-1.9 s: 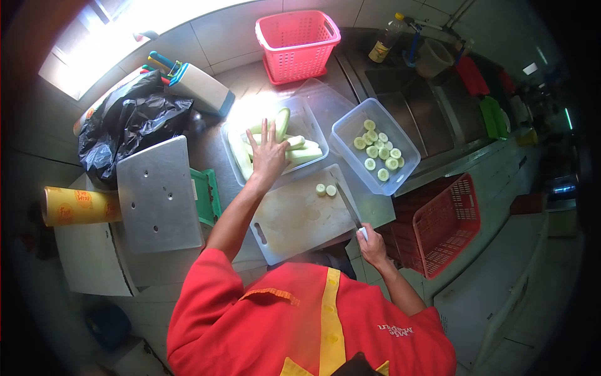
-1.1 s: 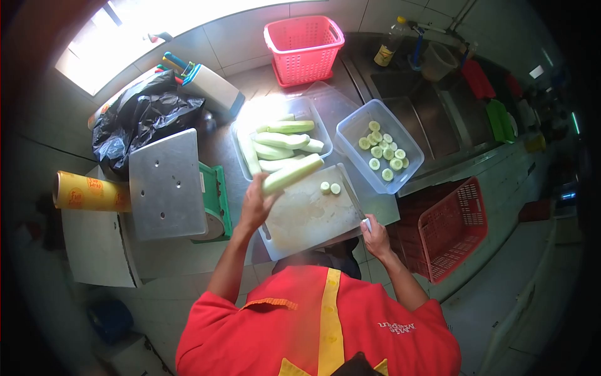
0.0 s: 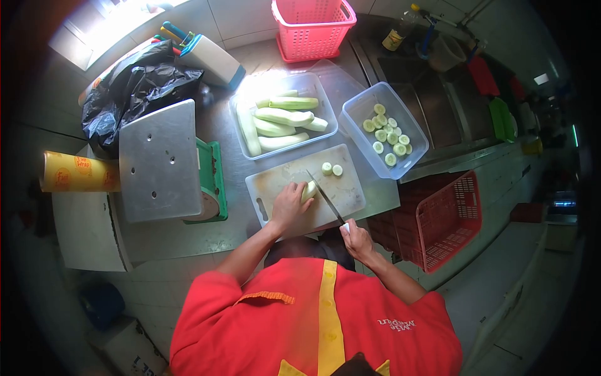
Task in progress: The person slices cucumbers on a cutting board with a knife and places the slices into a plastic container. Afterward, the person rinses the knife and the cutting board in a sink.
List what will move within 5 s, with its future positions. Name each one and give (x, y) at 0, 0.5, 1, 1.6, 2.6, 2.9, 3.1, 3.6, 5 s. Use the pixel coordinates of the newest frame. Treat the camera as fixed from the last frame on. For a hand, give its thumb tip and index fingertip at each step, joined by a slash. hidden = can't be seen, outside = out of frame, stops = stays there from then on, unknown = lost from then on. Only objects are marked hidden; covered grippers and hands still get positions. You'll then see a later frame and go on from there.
white-handled kitchen knife: (330, 203) (330, 211) (320, 184) (326, 209) (322, 205) (321, 207) (313, 200) (319, 202) (321, 212)
right hand: (342, 225)/(347, 223) (342, 235)/(349, 234) (330, 204)/(335, 205) (336, 230)/(343, 231) (333, 227)/(340, 227) (332, 233)/(339, 233) (322, 221)/(329, 220) (331, 225)/(338, 225) (330, 232)/(339, 234)

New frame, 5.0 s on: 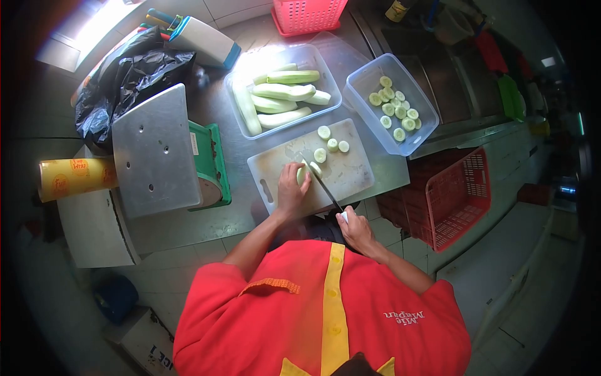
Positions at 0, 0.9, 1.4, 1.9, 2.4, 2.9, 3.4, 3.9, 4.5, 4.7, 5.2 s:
white-handled kitchen knife: (328, 192) (318, 176) (323, 193) (310, 171) (323, 192) (310, 172) (318, 191) (312, 184) (320, 192) stops
right hand: (338, 213)/(347, 214) (329, 197)/(337, 199) (335, 214)/(344, 215) (322, 192)/(330, 194) (335, 213)/(345, 215) (321, 192)/(329, 199) (334, 212)/(344, 213) (326, 201)/(335, 202) (338, 210)/(344, 215) stops

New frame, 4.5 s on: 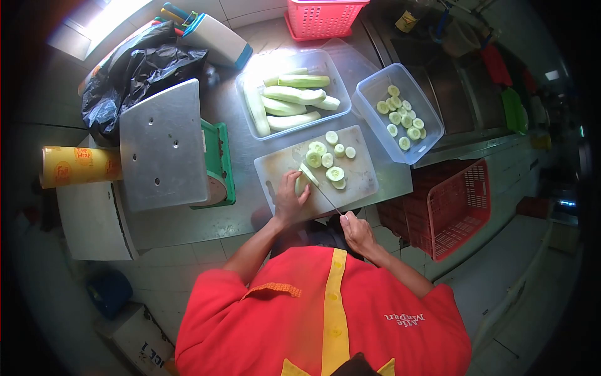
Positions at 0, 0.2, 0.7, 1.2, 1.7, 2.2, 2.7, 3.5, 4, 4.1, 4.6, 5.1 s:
white-handled kitchen knife: (326, 196) (326, 196) (326, 195) (317, 172) (323, 196) (313, 181) (323, 199) (320, 197) (321, 198) (319, 197) (316, 182) (321, 201)
left hand: (307, 184)/(300, 171) (307, 184)/(300, 171) (307, 183)/(300, 169) (307, 187)/(300, 170) (305, 187)/(298, 173) (307, 189)/(299, 172) (305, 194)/(296, 176) (304, 192)/(296, 178) (304, 193)/(297, 179) (304, 192)/(296, 179) (303, 193)/(297, 177) (302, 194)/(297, 183)
right hand: (343, 214)/(348, 219) (343, 214)/(348, 220) (342, 212)/(348, 218) (337, 192)/(339, 202) (339, 213)/(346, 219) (331, 196)/(336, 203) (339, 211)/(347, 217) (336, 211)/(344, 217) (336, 211)/(344, 216) (333, 209)/(342, 213) (336, 201)/(342, 210) (335, 213)/(345, 218)

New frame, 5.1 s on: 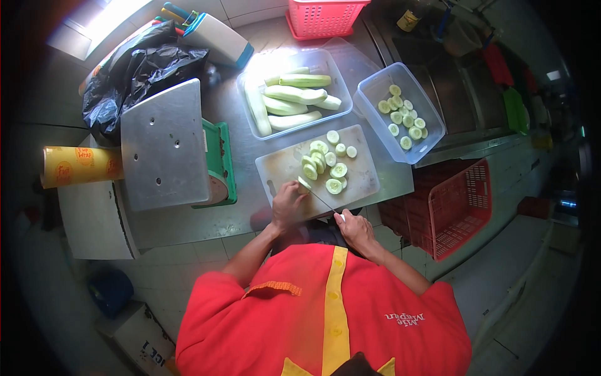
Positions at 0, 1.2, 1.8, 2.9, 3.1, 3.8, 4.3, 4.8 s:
white-handled kitchen knife: (322, 200) (323, 198) (313, 194) hidden hidden hidden (436, 173) (436, 173)
large handful of cucumber slices: hidden (317, 160) (317, 160) (326, 154) (326, 152) (320, 150) (339, 141) (398, 110)
left hand: (303, 193)/(298, 183) (304, 192)/(300, 185) (301, 191)/(300, 184) (334, 173)/(309, 143) (337, 168)/(313, 136) (328, 160)/(317, 141) (345, 148)/(339, 127) (380, 131)/(378, 103)
right hand: (336, 212)/(346, 217) (341, 215)/(349, 222) (331, 209)/(341, 217) (362, 173)/(369, 151) (339, 165)/(334, 134) (326, 161)/(319, 138) (348, 140)/(348, 127) (389, 124)/(394, 106)

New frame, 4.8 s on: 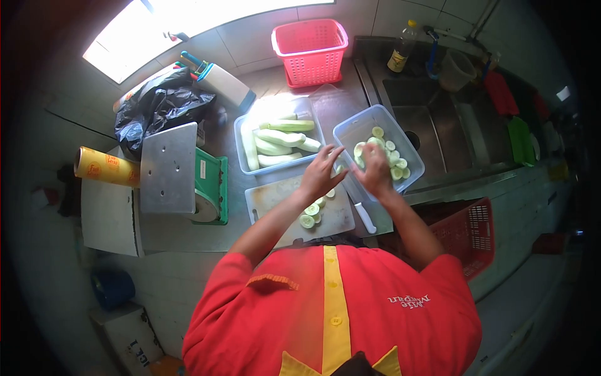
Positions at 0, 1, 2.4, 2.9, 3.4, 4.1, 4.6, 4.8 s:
small handful of cucumber slices: (310, 216) (304, 214) (284, 216) (355, 133) hidden hidden hidden hidden
round cucumber slice: hidden (299, 186) (299, 186) (299, 186) (301, 186) (347, 176) stops
round cucumber slice: hidden (311, 166) (311, 166) (312, 166) (343, 155) hidden hidden hidden
round cucumber slice: (331, 193) (331, 193) (331, 193) (331, 193) (331, 193) (331, 193) (334, 176) (341, 163)
left hand: (344, 170)/(341, 145) (303, 218)/(302, 209) (293, 207)/(290, 206) (353, 123)/(346, 123) (306, 191)/(300, 176) (347, 173)/(344, 163) (345, 178)/(339, 168) (351, 164)/(346, 158)
right hand: (353, 164)/(357, 147) (317, 206)/(313, 203) (322, 178)/(325, 165) (309, 165)/(318, 158) (338, 162)/(345, 151) (366, 185)/(367, 182) (372, 187)/(376, 184) (371, 187)/(375, 185)

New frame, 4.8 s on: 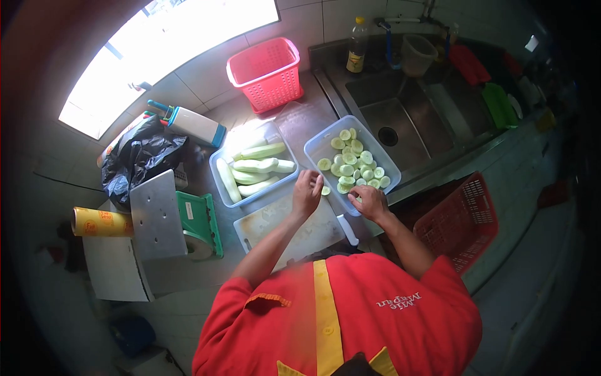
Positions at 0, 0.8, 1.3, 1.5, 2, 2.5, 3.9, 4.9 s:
white-handled kitchen knife: (338, 213) (338, 213) (335, 215) (338, 215) (336, 210) (338, 211) (308, 229) (302, 233)
curved peeled cucumber: (255, 164) (255, 164) (254, 165) (249, 157) (241, 158) hidden (250, 185) (250, 185)
pale peeled cucumber: (284, 165) (284, 165) (284, 165) (284, 165) (284, 165) (275, 162) (283, 228) (283, 229)
round cucumber slice: (325, 190) (322, 162) hidden hidden hidden hidden hidden hidden
round cucumber slice: (316, 179) (318, 146) stops
left hand: (325, 177)/(319, 173) (325, 164)/(317, 156) (274, 170)/(268, 156) (263, 155)/(254, 148) (268, 155)/(261, 139) (281, 167)/(279, 153) (295, 228)/(286, 212) (294, 228)/(286, 215)
right hand: (350, 195)/(354, 192) (349, 190)/(353, 189) (342, 228)/(345, 219) (345, 232)/(352, 217) (346, 231)/(353, 218) (348, 230)/(355, 220) (331, 249)/(335, 243) (324, 260)/(334, 257)

